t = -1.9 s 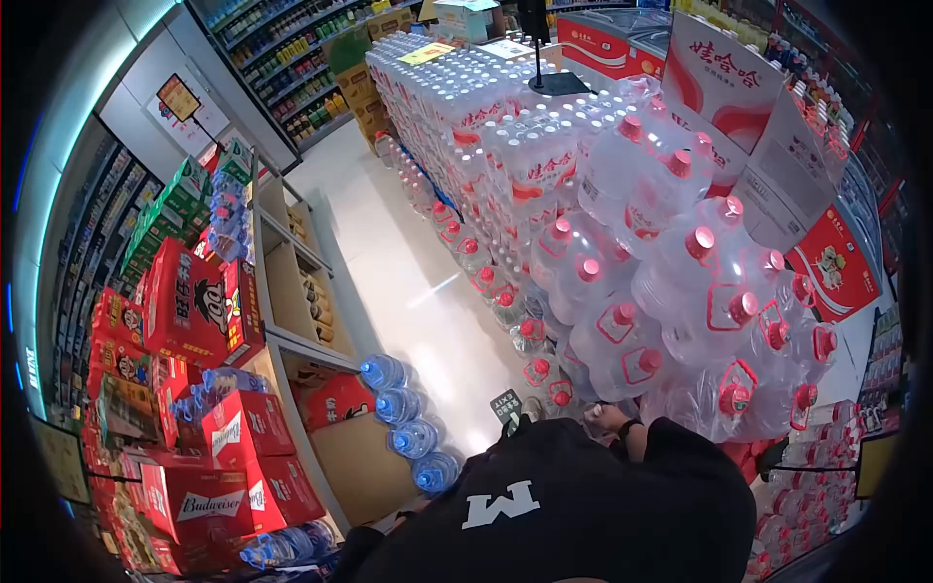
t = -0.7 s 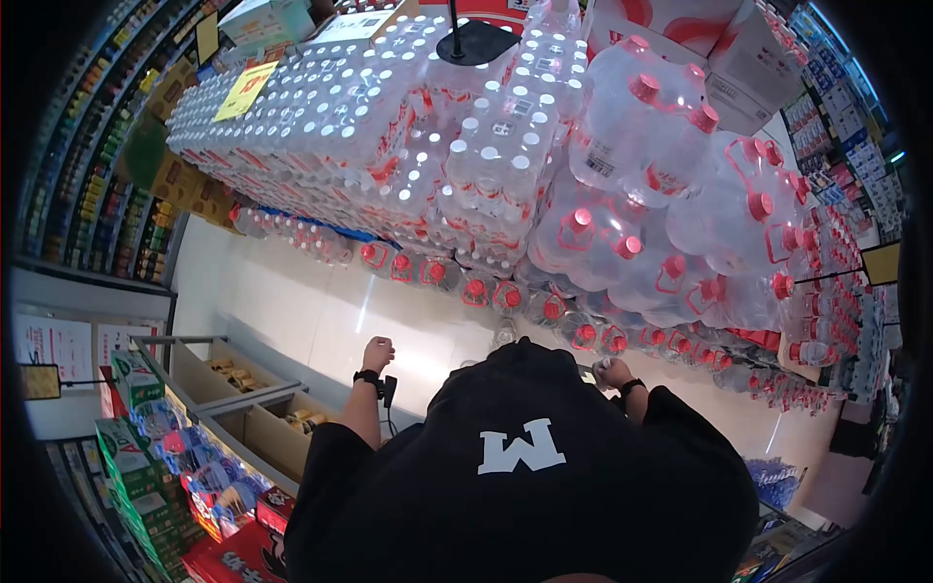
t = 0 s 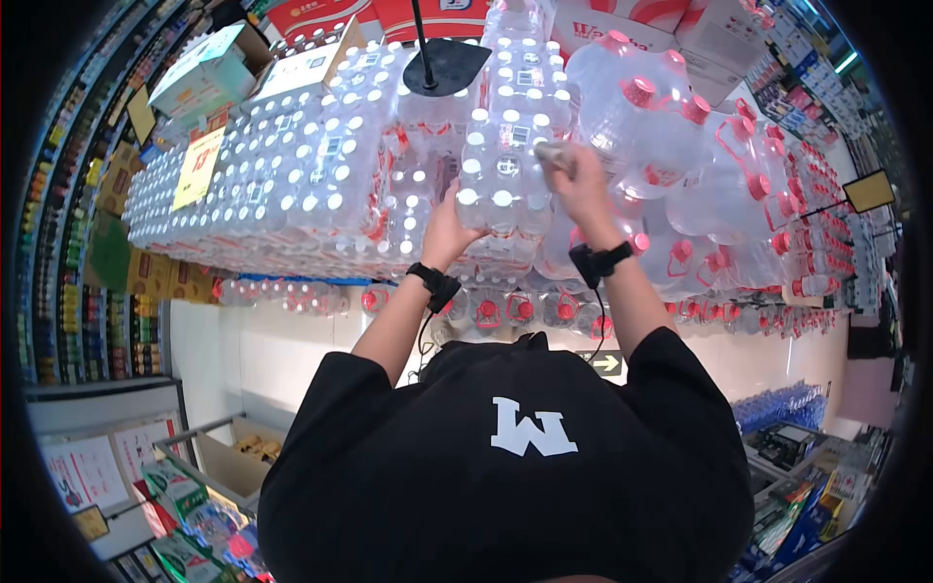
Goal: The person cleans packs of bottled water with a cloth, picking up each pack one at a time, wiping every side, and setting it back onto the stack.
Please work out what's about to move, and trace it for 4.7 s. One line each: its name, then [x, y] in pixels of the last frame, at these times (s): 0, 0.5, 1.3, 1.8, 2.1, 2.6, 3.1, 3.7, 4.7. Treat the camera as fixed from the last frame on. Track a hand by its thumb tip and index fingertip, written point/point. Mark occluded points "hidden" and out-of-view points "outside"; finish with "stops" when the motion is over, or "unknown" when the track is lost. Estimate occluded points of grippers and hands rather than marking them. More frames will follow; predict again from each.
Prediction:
folded gray cloth: [550, 153] [488, 155] [509, 134] [527, 166] [519, 185] [503, 157] [462, 133] [514, 110] [554, 142]
left hand: [488, 229]/[455, 180] [476, 233]/[450, 181] [474, 235]/[450, 183] [481, 232]/[451, 183] [484, 201]/[460, 172] [488, 198]/[463, 165] [489, 195]/[463, 161] [487, 217]/[504, 229] [433, 178]/[443, 183]
right hand: [551, 176]/[555, 163] [496, 168]/[491, 156] [515, 143]/[514, 132] [536, 176]/[535, 166] [530, 190]/[521, 172] [508, 162]/[509, 153] [475, 138]/[475, 133] [506, 95]/[510, 111] [554, 128]/[538, 132]

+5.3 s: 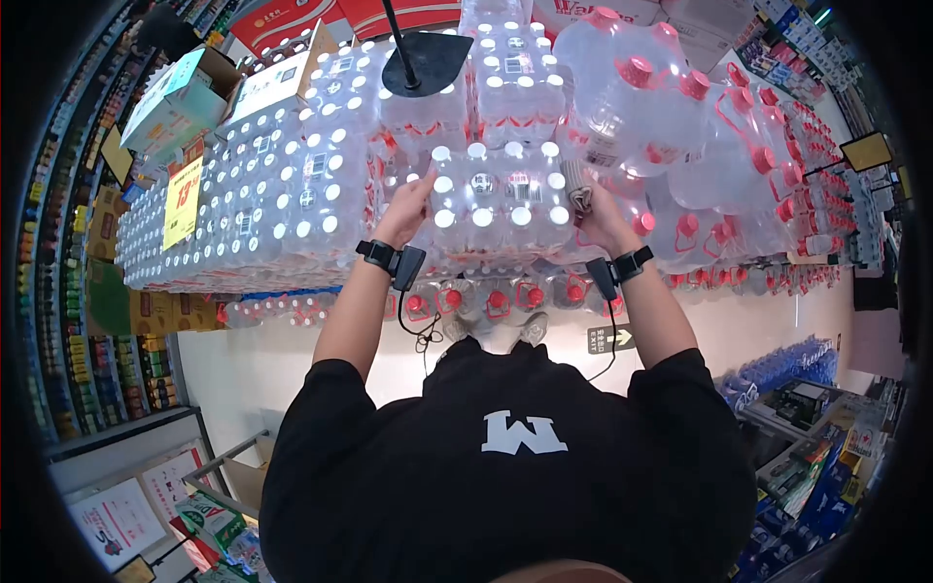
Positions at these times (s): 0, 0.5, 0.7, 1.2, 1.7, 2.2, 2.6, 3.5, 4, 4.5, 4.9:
shrink-wrapped pack of white-capped water bottles: [500, 197] [498, 199] [497, 196] [499, 199] [502, 196] [503, 192] [515, 211] [496, 198] stops
folded gray cloth: [576, 189] [489, 178] [518, 160] [495, 217] [583, 201] [585, 208] [606, 182] [576, 145] [487, 208] [449, 230] [523, 165]
left hand: [435, 172]/[443, 185] [457, 197]/[429, 192] [456, 194]/[429, 188] [453, 192]/[428, 187] [442, 204]/[428, 205] [437, 213]/[438, 208] [443, 184]/[446, 194] [429, 189]/[437, 195] [434, 194]/[436, 205] [430, 192]/[433, 205] [434, 190]/[439, 200]
right hand: [590, 168]/[571, 178] [508, 182]/[494, 170] [530, 167]/[518, 150] [520, 218]/[496, 197] [586, 196]/[583, 186] [587, 198]/[583, 191] [598, 173]/[593, 165] [569, 156]/[566, 142] [509, 212]/[489, 191] [465, 240]/[441, 218] [539, 169]/[523, 152]

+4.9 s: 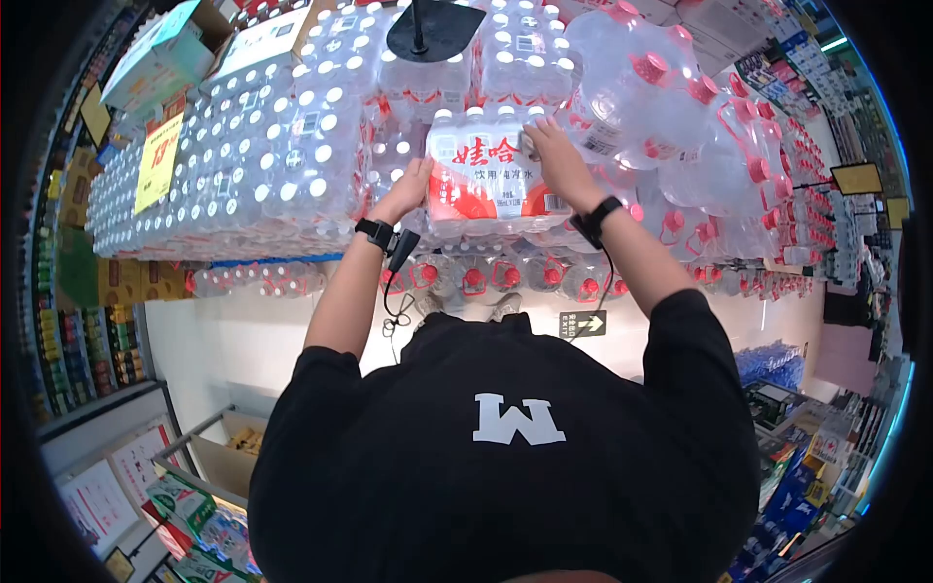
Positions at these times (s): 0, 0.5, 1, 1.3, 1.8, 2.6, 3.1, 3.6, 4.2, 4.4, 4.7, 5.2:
folded gray cloth: [528, 143] [477, 112] [582, 194] [579, 183] [577, 182] [588, 149] [605, 129] [414, 151] [459, 165] [461, 185] [571, 188] [500, 218]
left hand: [431, 160]/[433, 170] [428, 161]/[426, 168] [425, 203]/[422, 193] [423, 204]/[422, 197] [427, 199]/[433, 209] [425, 145]/[444, 159] [430, 137]/[449, 152] [431, 141]/[443, 146] [432, 135]/[449, 152] stops
right hand: [544, 150]/[529, 131] [481, 120]/[476, 116] [581, 187]/[575, 179] [580, 176]/[572, 171] [580, 172]/[569, 167] [589, 133]/[568, 138] [592, 125]/[591, 122] [431, 153]/[413, 131] [473, 178]/[455, 148] [481, 195]/[457, 165] [578, 201]/[567, 167] [520, 231]/[498, 202]

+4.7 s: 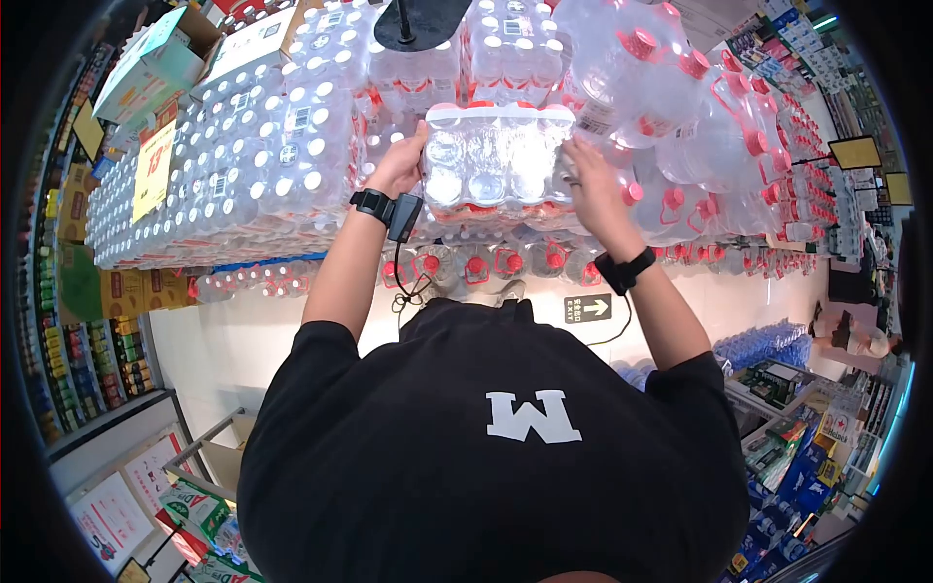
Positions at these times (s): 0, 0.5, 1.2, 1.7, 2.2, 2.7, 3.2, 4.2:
shrink-wrapped pack of white-capped water bottles: [499, 159] [503, 159] [502, 160] [508, 161] [491, 171] [488, 146] [483, 142] [488, 148]
folded gray cloth: [567, 166] [496, 199] [588, 192] [604, 143] [574, 122] [564, 116] [420, 101] [475, 158]
left hand: [423, 122]/[444, 136] [424, 123]/[443, 141] [421, 193]/[427, 188] [411, 151]/[423, 152] [409, 134]/[420, 145] [417, 129]/[428, 144] [418, 154]/[417, 165] [422, 157]/[416, 171]
right hand: [575, 178]/[561, 145] [517, 211]/[493, 182] [596, 178]/[585, 169] [603, 132]/[600, 125] [563, 108]/[560, 108] [556, 101]/[550, 106] [433, 108]/[415, 89] [495, 160]/[467, 141]

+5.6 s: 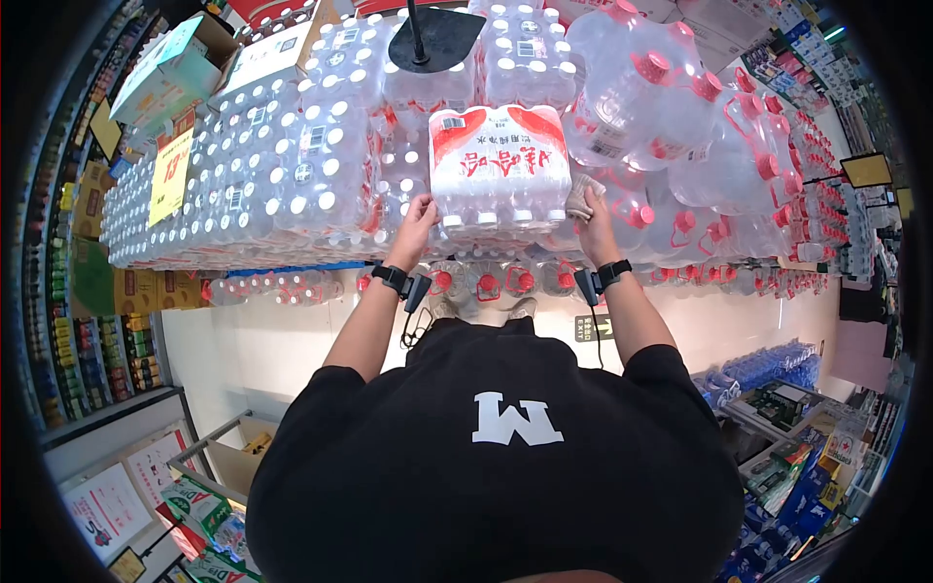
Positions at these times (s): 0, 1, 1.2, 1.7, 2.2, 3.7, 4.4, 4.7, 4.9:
shrink-wrapped pack of white-capped water bottles: [499, 169] [503, 173] [497, 176] [501, 150] [501, 153] [497, 170] stops
folded gray cloth: [582, 197] [596, 140] [579, 142] [582, 147] [585, 148] [604, 367] [615, 304] [573, 375] [546, 400]
left hand: [434, 202]/[439, 198] [420, 144]/[422, 149] [423, 142]/[426, 153] [435, 127]/[438, 142] [428, 132]/[435, 150] [393, 379]/[388, 380] [413, 335]/[410, 337] [371, 390]/[371, 392] [352, 427]/[356, 433]
right hand: [590, 189]/[579, 182] [607, 125]/[588, 119] [590, 123]/[572, 122] [586, 122]/[574, 131] [585, 126]/[572, 133] [596, 366]/[603, 368] [606, 303]/[607, 299] [566, 369]/[571, 367] [536, 398]/[545, 393]

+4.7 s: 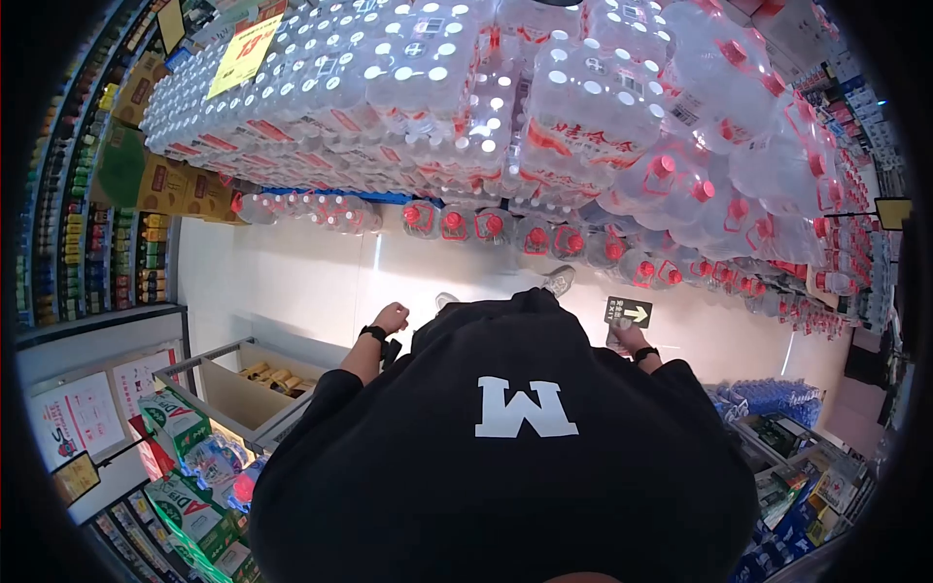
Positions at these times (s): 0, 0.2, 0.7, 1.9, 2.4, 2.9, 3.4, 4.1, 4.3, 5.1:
folded gray cloth: [618, 334] [590, 352] [572, 319] [600, 276] [675, 131] [676, 109] [651, 56] [668, 61] [658, 111] [651, 119]
left hand: [407, 310]/[406, 314] [370, 356]/[373, 363] [387, 313]/[388, 316] [428, 198]/[427, 203] [532, 79]/[531, 84] [548, 48]/[548, 66] [561, 101]/[571, 129] [539, 115]/[548, 133] [528, 77]/[533, 91] [564, 63]/[556, 68]
right hand: [613, 326]/[616, 326] [582, 347]/[590, 346] [563, 317]/[571, 314] [606, 265]/[602, 264] [693, 124]/[673, 118] [688, 97]/[673, 92] [657, 42]/[638, 46] [674, 54]/[657, 59] [674, 96]/[653, 99] [660, 112]/[641, 108]

